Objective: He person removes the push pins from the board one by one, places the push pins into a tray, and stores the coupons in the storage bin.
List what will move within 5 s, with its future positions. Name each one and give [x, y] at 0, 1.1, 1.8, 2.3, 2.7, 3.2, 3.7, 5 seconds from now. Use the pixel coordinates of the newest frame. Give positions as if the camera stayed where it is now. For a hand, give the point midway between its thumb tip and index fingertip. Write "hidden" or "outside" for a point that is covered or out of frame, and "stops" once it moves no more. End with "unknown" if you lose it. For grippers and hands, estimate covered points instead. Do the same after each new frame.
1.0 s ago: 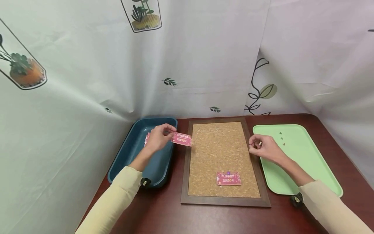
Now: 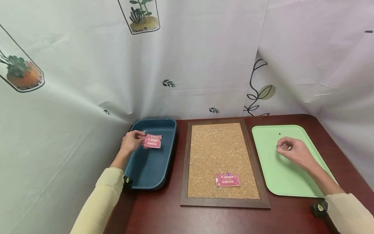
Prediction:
dark blue push pin: [277, 147] [282, 148] [283, 149] stops
left hand: [139, 137] [139, 142] [136, 138] [143, 125] [160, 125] [185, 143] [198, 158] [201, 165]
right hand: [279, 149] [283, 150] [285, 150] [286, 152] stops

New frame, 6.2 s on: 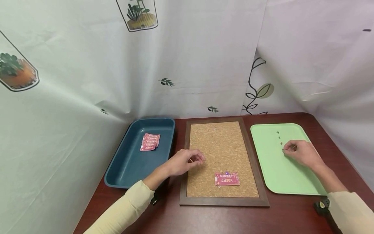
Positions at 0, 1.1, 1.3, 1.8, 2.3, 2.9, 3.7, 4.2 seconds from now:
right hand: [285, 152] [283, 152] [282, 152] [284, 151] [285, 151] [286, 149] [286, 148] [289, 144]

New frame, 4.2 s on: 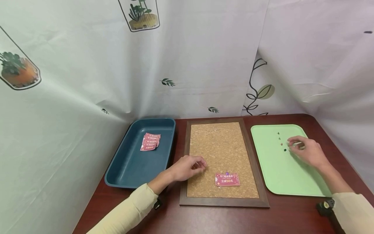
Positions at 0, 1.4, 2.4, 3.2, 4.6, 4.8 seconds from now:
left hand: [203, 171] [213, 174] [216, 177] stops
right hand: [289, 145] [237, 161] [226, 176] stops

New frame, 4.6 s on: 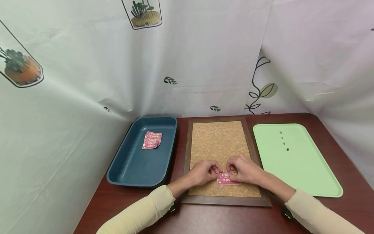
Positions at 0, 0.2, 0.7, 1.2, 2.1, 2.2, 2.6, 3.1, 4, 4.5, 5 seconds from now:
pink coupon: [229, 179] [229, 179] [229, 179] [229, 179] [229, 180] [228, 180] [227, 179] [223, 176] [216, 168] [207, 164] [197, 159]
purple push pin: [229, 172] [229, 172] [229, 171] [229, 171] [230, 171] [230, 171] [230, 169] [231, 168] [233, 163] [235, 161] [239, 158]
left hand: [218, 177] [218, 177] [218, 177] [217, 177] [218, 177] [218, 177] [217, 176] [214, 173] [205, 166] [197, 161] [186, 156]
right hand: [229, 176] [229, 176] [229, 176] [229, 176] [230, 174] [230, 174] [231, 173] [232, 172] [233, 168] [234, 168] [238, 163]

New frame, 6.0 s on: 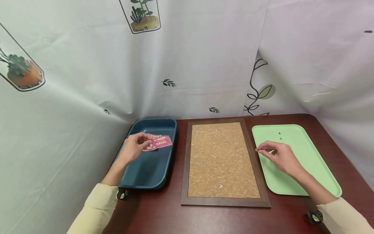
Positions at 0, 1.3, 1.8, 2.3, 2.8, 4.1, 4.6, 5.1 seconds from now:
pink coupon: [161, 141] [148, 148] stops
purple push pin: [257, 150] [283, 149] [284, 149] [285, 151] [286, 152] [286, 156] stops
left hand: [147, 142] [137, 145] [138, 146] [137, 146] [137, 141] [142, 137] stops
right hand: [258, 152] [285, 151] [287, 151] [287, 153] [288, 153] [289, 158] stops

